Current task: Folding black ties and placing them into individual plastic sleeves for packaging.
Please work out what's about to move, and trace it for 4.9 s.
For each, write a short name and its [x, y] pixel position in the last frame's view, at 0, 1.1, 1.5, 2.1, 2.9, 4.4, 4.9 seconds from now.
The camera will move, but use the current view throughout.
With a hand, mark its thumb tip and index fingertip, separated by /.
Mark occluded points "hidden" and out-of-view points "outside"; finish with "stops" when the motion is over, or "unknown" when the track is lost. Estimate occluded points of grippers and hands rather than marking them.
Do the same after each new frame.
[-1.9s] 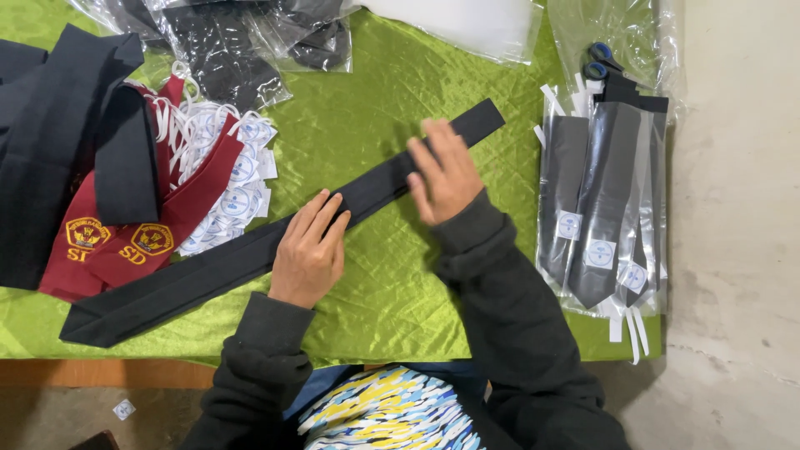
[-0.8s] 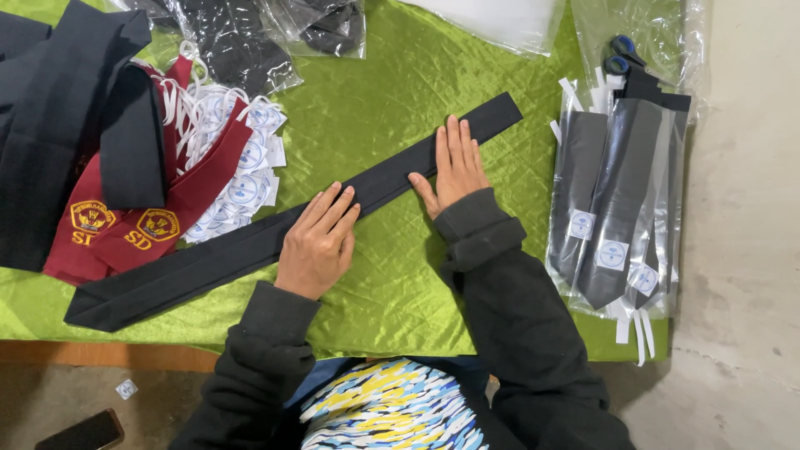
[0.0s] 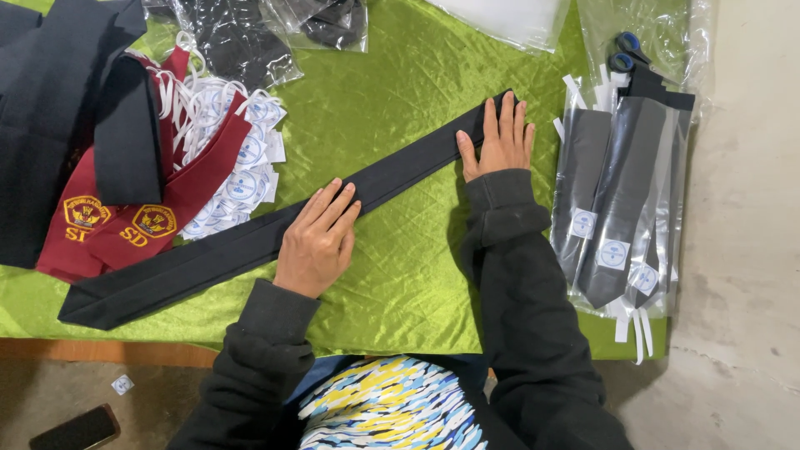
right hand: [459, 132]/[492, 99] [348, 245]/[346, 198] [396, 207]/[374, 219] [393, 210]/[397, 242] [420, 171]/[432, 125] [502, 116]/[490, 109] [368, 198]/[371, 221]

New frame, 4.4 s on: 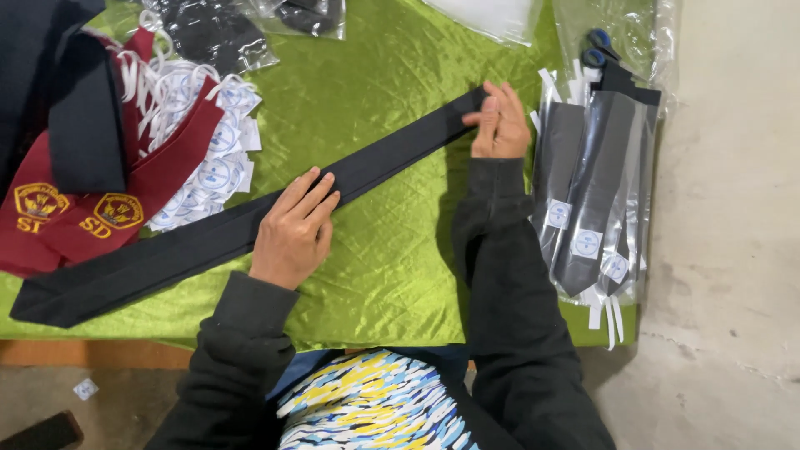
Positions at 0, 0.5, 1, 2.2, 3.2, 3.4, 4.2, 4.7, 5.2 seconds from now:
black necktie: [268, 215] [268, 215] [268, 215] [276, 205] [252, 208] [254, 213] [368, 150] [395, 142] [387, 151]
left hand: [324, 209]/[337, 194] [323, 210]/[331, 193] [188, 233]/[182, 216] [100, 279]/[8, 276] unknown
right hand: [479, 104]/[467, 97] [345, 184]/[349, 208] [337, 201]/[324, 181] [467, 109]/[494, 85] [480, 107]/[515, 76] [481, 104]/[512, 75] [468, 101]/[469, 97] [462, 112]/[477, 102] [483, 100]/[505, 79]

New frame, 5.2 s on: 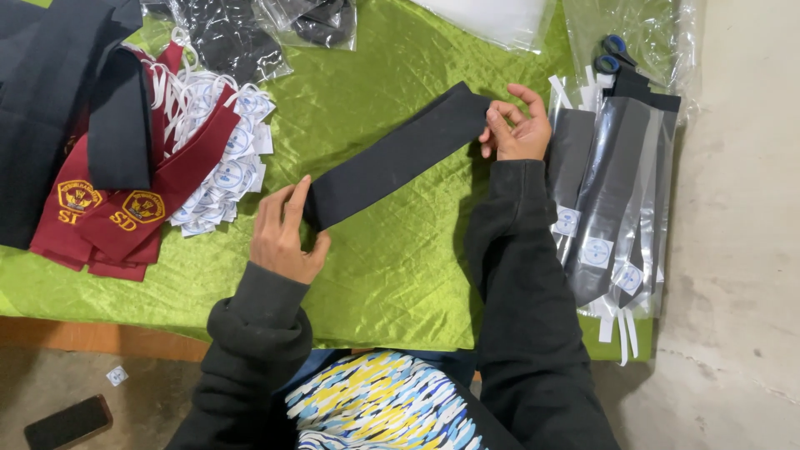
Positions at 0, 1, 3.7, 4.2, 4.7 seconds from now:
black necktie: [394, 159] [361, 182] [276, 254] [272, 266] [274, 263]
left hand: [319, 229]/[306, 179] [288, 149]/[314, 128] unknown
right hand: [491, 109]/[514, 89] [431, 154]/[426, 129] [469, 112]/[486, 95] [504, 105]/[470, 113] [505, 112]/[486, 120]

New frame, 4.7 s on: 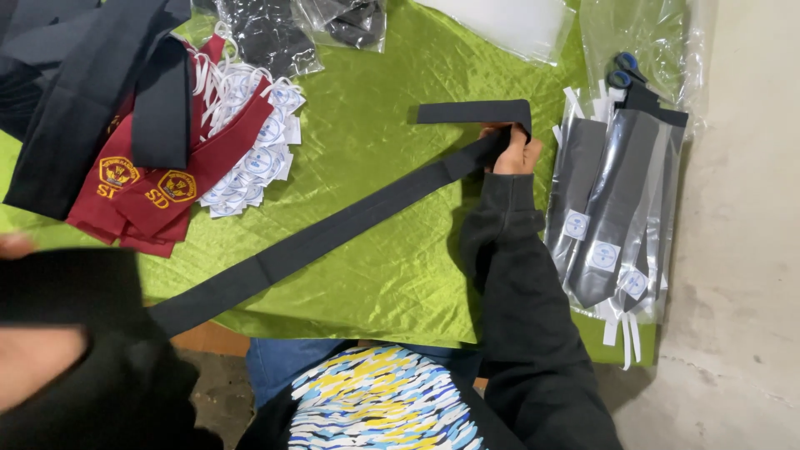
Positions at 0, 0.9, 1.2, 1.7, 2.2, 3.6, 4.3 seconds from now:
black necktie: [288, 255] [352, 220] [354, 218] [353, 218] [369, 203] [339, 205] [395, 187]
right hand: [519, 122]/[500, 129] [495, 119]/[474, 120] [519, 111]/[476, 120] [527, 128]/[502, 101] [511, 122]/[487, 110] [485, 130]/[485, 153] [515, 120]/[515, 118]

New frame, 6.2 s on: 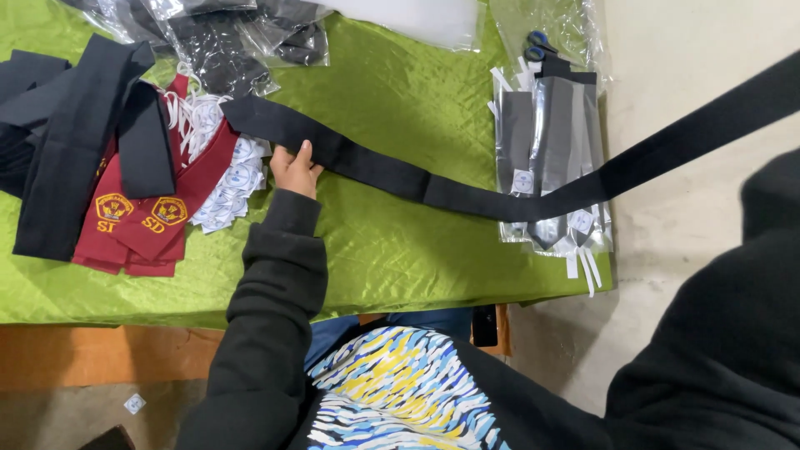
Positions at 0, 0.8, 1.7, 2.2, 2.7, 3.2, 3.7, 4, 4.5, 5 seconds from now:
black necktie: [431, 190] [394, 183] [385, 194] [391, 198] [389, 193] [384, 168] [371, 173] [354, 177] stops
left hand: [308, 140]/[294, 129] [298, 159]/[303, 166] [334, 204]/[353, 159] [344, 203]/[332, 177] [352, 203]/[344, 202] [305, 154]/[296, 148] [275, 177]/[266, 155] [250, 166]/[243, 150] [262, 175]/[231, 152] [253, 172]/[225, 145]

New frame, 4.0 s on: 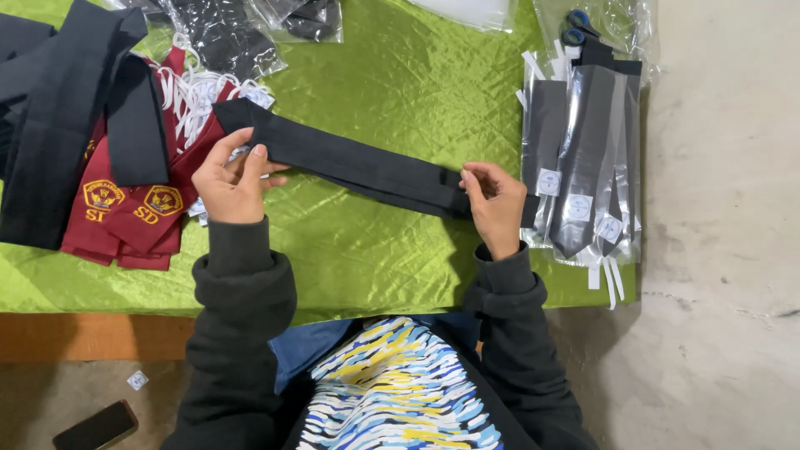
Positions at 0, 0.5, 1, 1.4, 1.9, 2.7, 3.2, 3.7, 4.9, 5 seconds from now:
black necktie: [369, 167] [374, 173] [374, 170] [375, 168] [455, 189] [442, 192] [505, 230] [428, 198] [402, 159] [398, 157]
left hand: [257, 151]/[250, 133] [271, 158]/[238, 132] [261, 157]/[230, 126] [270, 162]/[245, 132] [456, 198]/[458, 176] [482, 240]/[483, 210] [505, 268]/[510, 229] [494, 284]/[485, 242] [419, 251]/[395, 218] [413, 231]/[394, 210]
right hand: [465, 172]/[465, 165] [432, 219]/[437, 208] [441, 209]/[447, 182] [493, 199]/[489, 181] [655, 231]/[679, 211] [630, 250]/[657, 241] [690, 234]/[722, 221] [486, 134]/[492, 92] [447, 229]/[427, 196] [449, 221]/[427, 190]

